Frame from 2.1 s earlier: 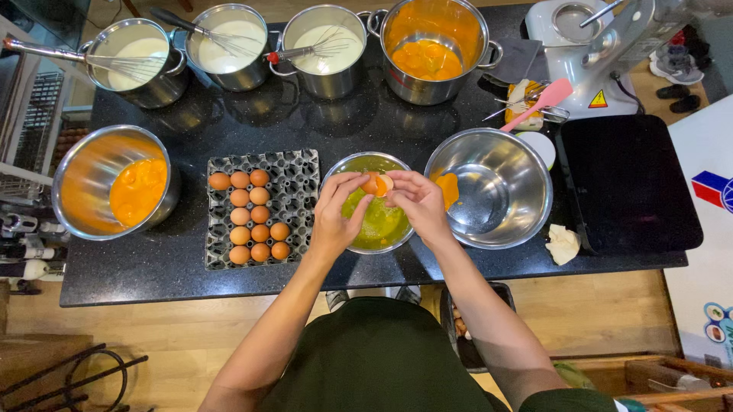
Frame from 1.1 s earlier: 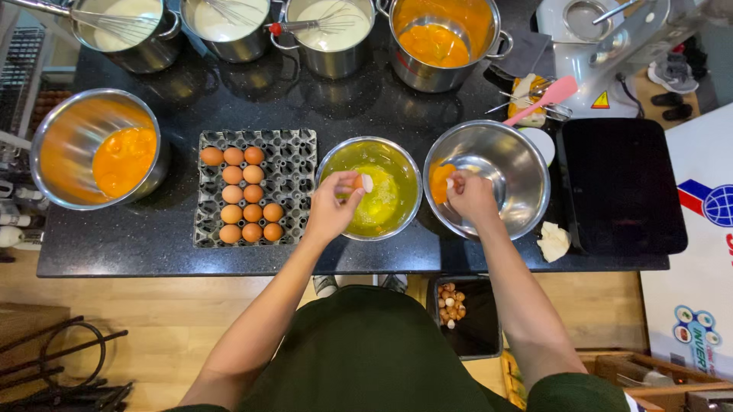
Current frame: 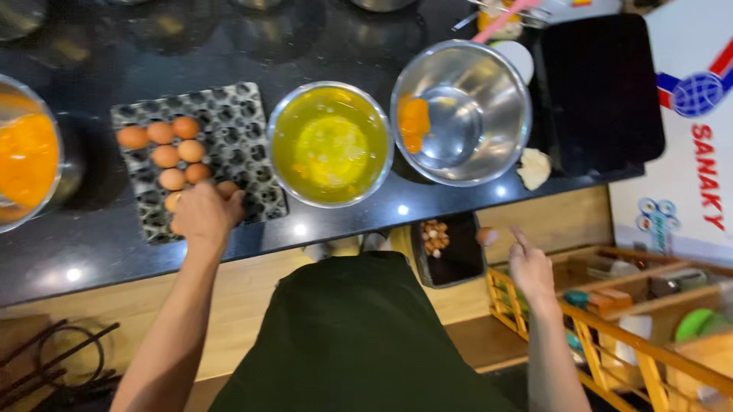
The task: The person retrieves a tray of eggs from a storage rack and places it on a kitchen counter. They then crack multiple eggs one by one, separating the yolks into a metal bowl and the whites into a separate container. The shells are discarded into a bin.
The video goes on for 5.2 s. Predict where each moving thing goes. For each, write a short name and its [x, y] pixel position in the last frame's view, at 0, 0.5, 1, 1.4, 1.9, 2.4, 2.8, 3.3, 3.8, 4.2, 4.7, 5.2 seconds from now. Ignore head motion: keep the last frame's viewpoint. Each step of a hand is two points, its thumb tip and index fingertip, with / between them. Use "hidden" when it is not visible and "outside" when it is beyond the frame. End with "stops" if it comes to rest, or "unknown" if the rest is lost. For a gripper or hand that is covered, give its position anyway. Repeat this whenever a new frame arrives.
brown egg: [227, 190] [270, 172] [375, 168] [355, 166] [339, 165] [340, 162] [336, 155] [334, 145] [325, 148] [338, 149] [355, 147] [342, 142]
left hand: [242, 197]/[213, 200] [282, 178]/[264, 178] [340, 170]/[337, 165] [350, 180]/[349, 153] [338, 173]/[330, 152] [336, 170]/[328, 151] [326, 162]/[326, 147] [322, 156]/[319, 132] [316, 154]/[314, 132] [327, 159]/[322, 135] [310, 149]/[306, 122] [333, 159]/[322, 135]
right hand: [516, 245]/[513, 227] [421, 198]/[424, 180] [376, 183]/[372, 156] [354, 165]/[357, 144] [343, 174]/[341, 150] [345, 170]/[342, 147] [349, 159]/[342, 135] [359, 144]/[348, 118] [381, 143]/[368, 116] [344, 166]/[341, 134] [356, 159]/[357, 128] [349, 153]/[351, 125]

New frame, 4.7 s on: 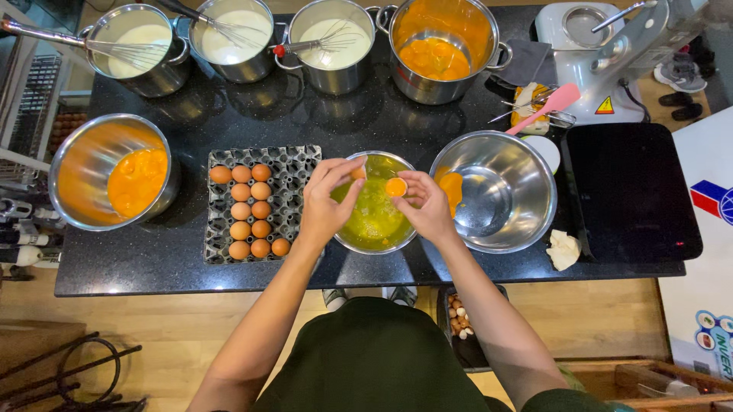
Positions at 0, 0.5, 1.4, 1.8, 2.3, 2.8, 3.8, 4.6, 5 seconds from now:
brown egg: [395, 187] [385, 182] [381, 185] [393, 179] [388, 184] [375, 185] [378, 189] [370, 205] [346, 219]
left hand: [359, 183]/[360, 161] [375, 197]/[369, 177] [370, 195]/[368, 173] [362, 193]/[361, 173] [372, 198]/[368, 177] [361, 195]/[359, 178] [364, 196]/[363, 176] [343, 202]/[340, 184] [329, 201]/[324, 183]
right hand: [394, 200]/[399, 175] [389, 192]/[394, 170] [385, 199]/[388, 173] [395, 195]/[398, 166] [396, 196]/[396, 171] [387, 195]/[386, 170] [383, 204]/[383, 178] [380, 217]/[371, 194] [355, 228]/[343, 211]

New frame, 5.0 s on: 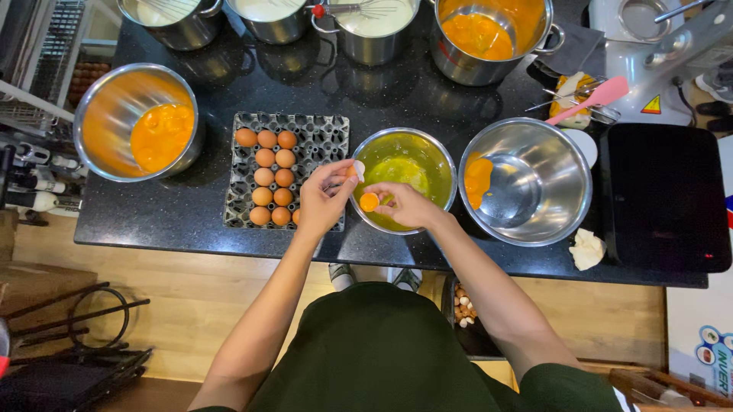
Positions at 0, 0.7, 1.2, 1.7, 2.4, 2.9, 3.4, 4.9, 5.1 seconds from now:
brown egg: [369, 200] [357, 177] [365, 163] [438, 162] [514, 181] hidden hidden hidden hidden
brown egg: [298, 216] [298, 216] [298, 216] [298, 216] [298, 216] [313, 208] [331, 199] [399, 184] [397, 181]
left hand: [355, 180]/[351, 161] [340, 177]/[335, 159] [339, 180]/[335, 163] [388, 178]/[386, 160] [514, 182]/[512, 168] [315, 215]/[323, 193] [341, 211]/[319, 175] [395, 191]/[392, 174] [394, 188]/[392, 171]
right hand: [376, 211]/[365, 191] [365, 186]/[361, 170] [372, 172]/[368, 151] [435, 175]/[442, 151] [503, 190]/[521, 164] [532, 293]/[584, 280] [435, 222]/[446, 195] [401, 191]/[405, 173] [400, 188]/[403, 172]

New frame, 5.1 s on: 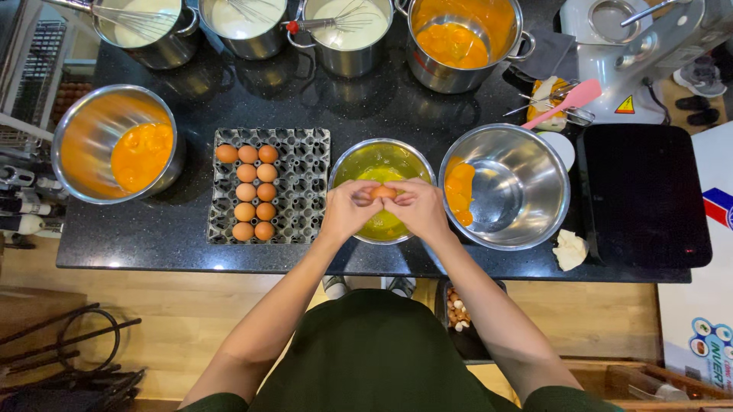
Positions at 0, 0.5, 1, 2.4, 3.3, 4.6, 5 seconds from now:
brown egg: [384, 193] [382, 190] [373, 178] [383, 175] [393, 180] [374, 178] [376, 178]
left hand: [379, 201]/[377, 184] [374, 195]/[373, 181] [364, 189]/[361, 172] [376, 189]/[368, 169] [381, 192]/[379, 174] [367, 194]/[360, 175] [369, 193]/[362, 173]
right hand: [385, 201]/[388, 185] [391, 194]/[393, 178] [407, 182]/[406, 164] [399, 177]/[400, 165] [409, 181]/[401, 168] [398, 183]/[399, 170] [403, 186]/[398, 174]

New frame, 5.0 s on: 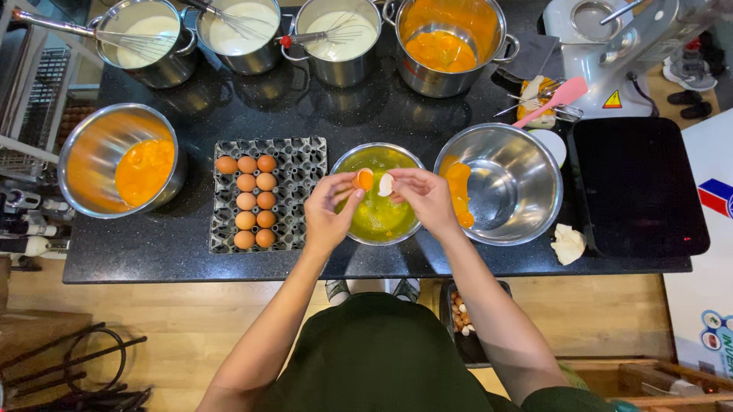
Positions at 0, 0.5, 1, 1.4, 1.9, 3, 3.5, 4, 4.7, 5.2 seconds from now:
brown egg: [369, 180] [379, 183] [389, 177] [387, 181] [377, 190] [415, 160] [395, 187] [392, 184] [386, 187] [413, 155]
left hand: [362, 192]/[354, 174] [368, 195]/[365, 177] [358, 190]/[351, 173] [363, 197]/[358, 183] [366, 198]/[364, 186] [372, 185]/[371, 171] [377, 195]/[377, 183] [370, 194]/[369, 182] [375, 196]/[373, 184] [367, 190]/[367, 178]
right hand: [395, 185]/[390, 174] [393, 184]/[386, 174] [400, 174]/[392, 164] [400, 177]/[391, 167] [389, 183]/[380, 179] [430, 152]/[414, 146] [413, 176]/[401, 173] [406, 186]/[395, 171] [397, 189]/[386, 172] [425, 162]/[413, 138]

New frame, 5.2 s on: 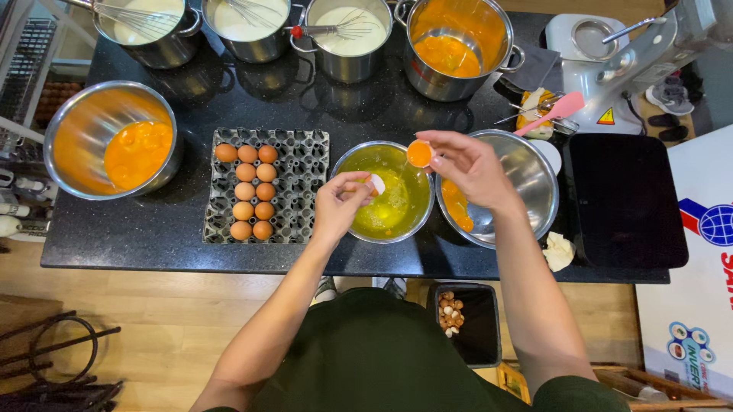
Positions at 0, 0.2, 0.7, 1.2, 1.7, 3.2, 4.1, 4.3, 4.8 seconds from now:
brown egg: [419, 153] [424, 152] [454, 170] [476, 177] [515, 224] hidden hidden hidden hidden
brown egg: [267, 153] [267, 153] [267, 153] [267, 153] [267, 153] [420, 203] [381, 197] [379, 195] [381, 191]
left hand: [369, 186]/[369, 175] [371, 184]/[370, 172] [366, 187]/[366, 175] [425, 180]/[419, 168] [495, 219]/[500, 186] [379, 199]/[375, 195] [381, 205]/[376, 188] [380, 203]/[376, 185] [378, 198]/[375, 181]
right hand: [433, 161]/[422, 136] [437, 161]/[426, 136] [463, 176]/[460, 157] [470, 186]/[476, 168] [511, 238]/[529, 217] [417, 213]/[418, 188] [385, 207]/[387, 186] [383, 204]/[386, 185] [388, 199]/[388, 179]

